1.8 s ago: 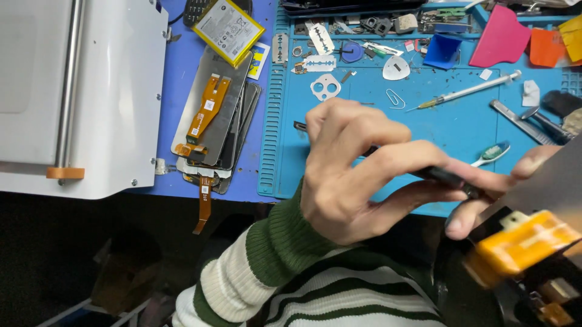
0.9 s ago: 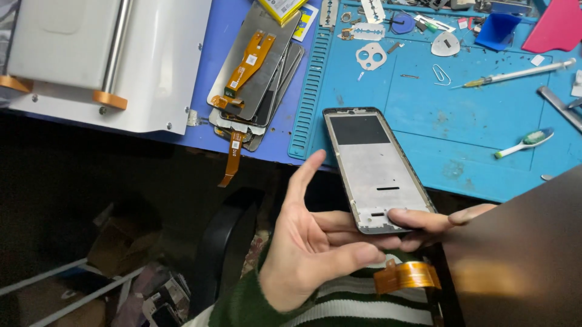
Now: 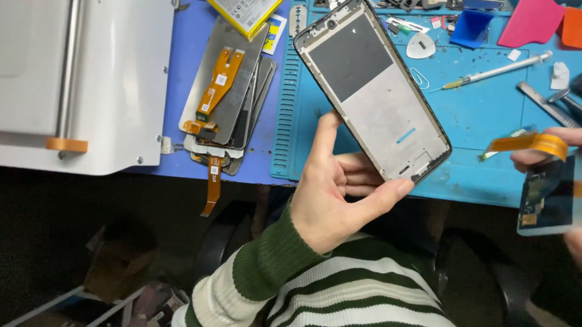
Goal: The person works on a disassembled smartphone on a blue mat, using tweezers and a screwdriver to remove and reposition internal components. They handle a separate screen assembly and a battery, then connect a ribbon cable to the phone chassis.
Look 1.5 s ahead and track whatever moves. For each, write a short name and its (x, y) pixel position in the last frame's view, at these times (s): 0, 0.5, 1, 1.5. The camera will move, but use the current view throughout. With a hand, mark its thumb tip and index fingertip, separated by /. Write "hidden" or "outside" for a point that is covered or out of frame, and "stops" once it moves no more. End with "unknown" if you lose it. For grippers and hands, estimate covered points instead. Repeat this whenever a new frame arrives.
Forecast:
phone screen assembly with orange ribbon cable: (557, 193) (518, 137) (501, 127) (500, 132)
left hand: (408, 189)/(364, 117) (408, 179)/(369, 124) (405, 175)/(367, 122) (404, 173)/(360, 125)
right hand: (537, 194)/(509, 159) (487, 177)/(505, 100) (468, 175)/(485, 104) (461, 194)/(478, 123)

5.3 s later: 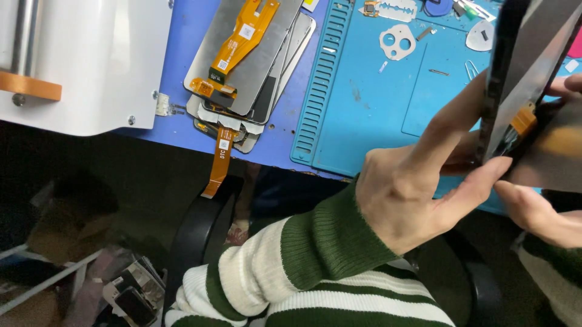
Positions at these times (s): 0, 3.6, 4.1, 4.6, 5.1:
black phone chassis with silver inner plate: (517, 68) (547, 77) (480, 34) (485, 42) (467, 59)
phone screen assembly with orange ribbon cable: (557, 147) (565, 104) (508, 49) (500, 51) (474, 57)
left hand: (491, 165)/(483, 85) (467, 187)/(511, 85) (460, 178)/(468, 88) (462, 177)/(471, 83) (474, 181)/(438, 81)
right hand: (517, 186)/(568, 83) (508, 164)/(523, 64) (472, 150)/(555, 46) (475, 153)/(566, 42) (461, 140)/(546, 56)

